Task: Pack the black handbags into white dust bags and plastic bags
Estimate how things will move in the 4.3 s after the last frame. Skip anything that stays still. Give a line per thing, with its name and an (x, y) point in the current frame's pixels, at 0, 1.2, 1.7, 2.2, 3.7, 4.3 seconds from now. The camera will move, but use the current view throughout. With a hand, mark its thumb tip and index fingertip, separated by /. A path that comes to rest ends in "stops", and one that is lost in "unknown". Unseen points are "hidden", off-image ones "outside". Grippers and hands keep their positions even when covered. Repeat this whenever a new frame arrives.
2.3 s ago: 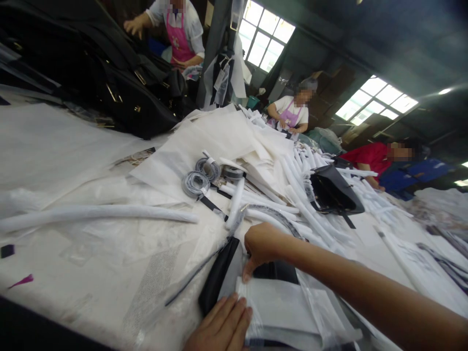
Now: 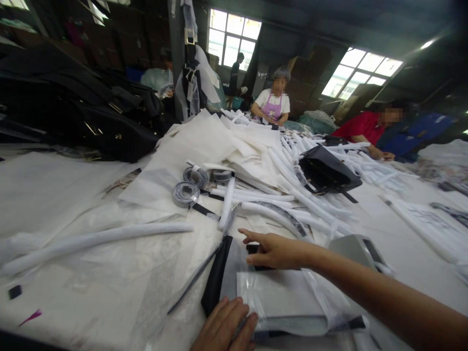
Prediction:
right hand: (249, 271)/(238, 232) (435, 309)/(413, 304) outside outside (242, 263)/(252, 251) (250, 301)/(253, 268)

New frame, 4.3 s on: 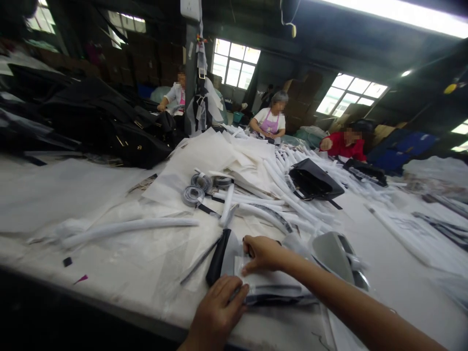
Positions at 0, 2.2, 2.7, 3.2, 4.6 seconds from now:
black handbag with protective wrapping: (254, 273) hidden hidden (262, 240) (259, 250)
coiled strap in plastic wrap: (202, 182) (202, 182) (205, 184) (248, 199) (290, 212)
left hand: (242, 303)/(248, 289) (216, 210)/(219, 212) (214, 175)/(213, 171) (266, 183)/(259, 195) (342, 214)/(310, 199)

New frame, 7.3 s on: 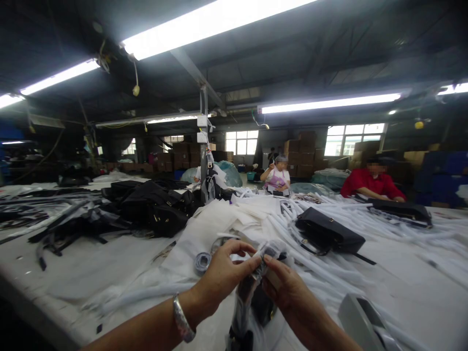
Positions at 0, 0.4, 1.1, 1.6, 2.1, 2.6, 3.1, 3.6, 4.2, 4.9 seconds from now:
left hand: (263, 258)/(254, 253) (263, 259)/(259, 250) (263, 260)/(258, 257) (262, 257)/(261, 255) (257, 258)/(260, 253) (258, 263)/(261, 250) (279, 285)/(259, 248) (272, 266)/(269, 265) (268, 264)/(263, 264) (269, 266)/(262, 264)
right hand: (266, 256)/(258, 255) (263, 254)/(255, 255) (266, 261)/(259, 253) (260, 259)/(258, 253) (259, 263)/(258, 259) (262, 262)/(259, 258) (263, 264)/(258, 259) (269, 264)/(262, 255) outside outside

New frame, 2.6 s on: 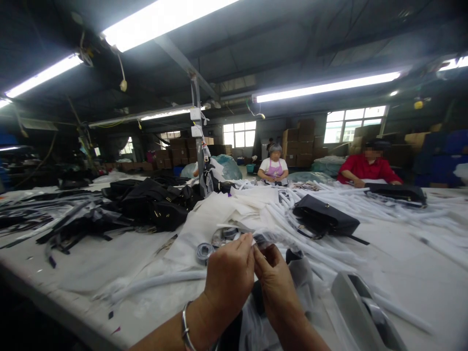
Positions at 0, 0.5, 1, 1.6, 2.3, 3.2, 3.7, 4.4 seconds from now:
coiled strap in plastic wrap: (260, 243) (259, 241) (261, 248) (258, 250) (259, 250) (272, 254) (278, 255) (274, 254)
white wrapping strip: (253, 241) (255, 242) (257, 244) (255, 243) (256, 243) (258, 248) (260, 250) (262, 252)
left hand: (250, 247)/(254, 236) (270, 265)/(252, 234) (263, 249)/(262, 248) (260, 247)/(256, 248) (261, 249)/(256, 248) (263, 255)/(258, 251) (263, 259)/(258, 254) (264, 260)/(258, 255)
right hand: (254, 246)/(253, 242) (255, 247)/(252, 243) (261, 247)/(256, 240) (401, 339)/outside outside (276, 262)/(275, 272) (262, 254)/(270, 277) (256, 254)/(255, 259)

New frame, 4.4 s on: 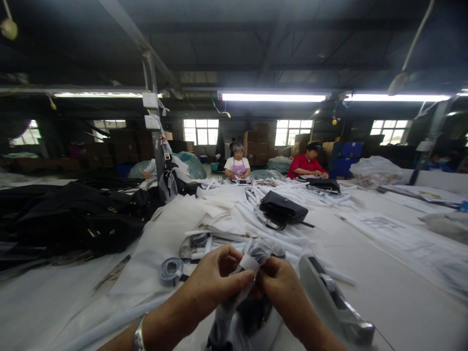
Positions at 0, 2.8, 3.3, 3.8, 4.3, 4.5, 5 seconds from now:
coiled strap in plastic wrap: (254, 257) (190, 268) stops
brown hang tag with string: hidden (108, 240) (168, 266) (204, 259) (226, 260) (224, 262) (236, 279)
left hand: (257, 276)/(247, 269) (111, 220)/(116, 221) (167, 239)/(174, 234) (199, 276)/(200, 263) (206, 271)/(205, 279) (207, 269)/(206, 275) (220, 262)/(222, 263)
right hand: (242, 266)/(240, 271) (178, 279)/(172, 275) (170, 257)/(169, 238) (217, 260)/(207, 245) (232, 252)/(230, 250) (240, 253)/(240, 258) (250, 259)/(248, 259)

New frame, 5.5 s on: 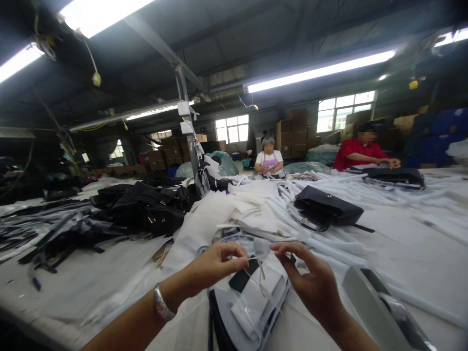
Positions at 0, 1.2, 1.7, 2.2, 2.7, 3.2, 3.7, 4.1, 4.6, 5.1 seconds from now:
brown hang tag with string: (262, 273) (254, 319) (261, 313) (253, 326) (250, 317) (251, 332) (260, 328) (262, 324) (237, 307) hidden
left hand: (252, 263)/(249, 269) (242, 232)/(246, 240) (250, 343)/(255, 316) (231, 256)/(237, 245) (238, 265)/(245, 277) (233, 261)/(234, 255) (233, 252)/(237, 249) (240, 262)/(240, 257) (233, 262)/(235, 258) (205, 277)/(202, 286)
right hand: (280, 255)/(280, 257) (242, 284)/(235, 287) (257, 269)/(251, 272) (252, 283)/(242, 287) (257, 297)/(248, 319) (257, 317)/(246, 295) (266, 298)/(258, 286) (250, 278)/(246, 274) (236, 283)/(236, 261) (223, 263)/(224, 273)

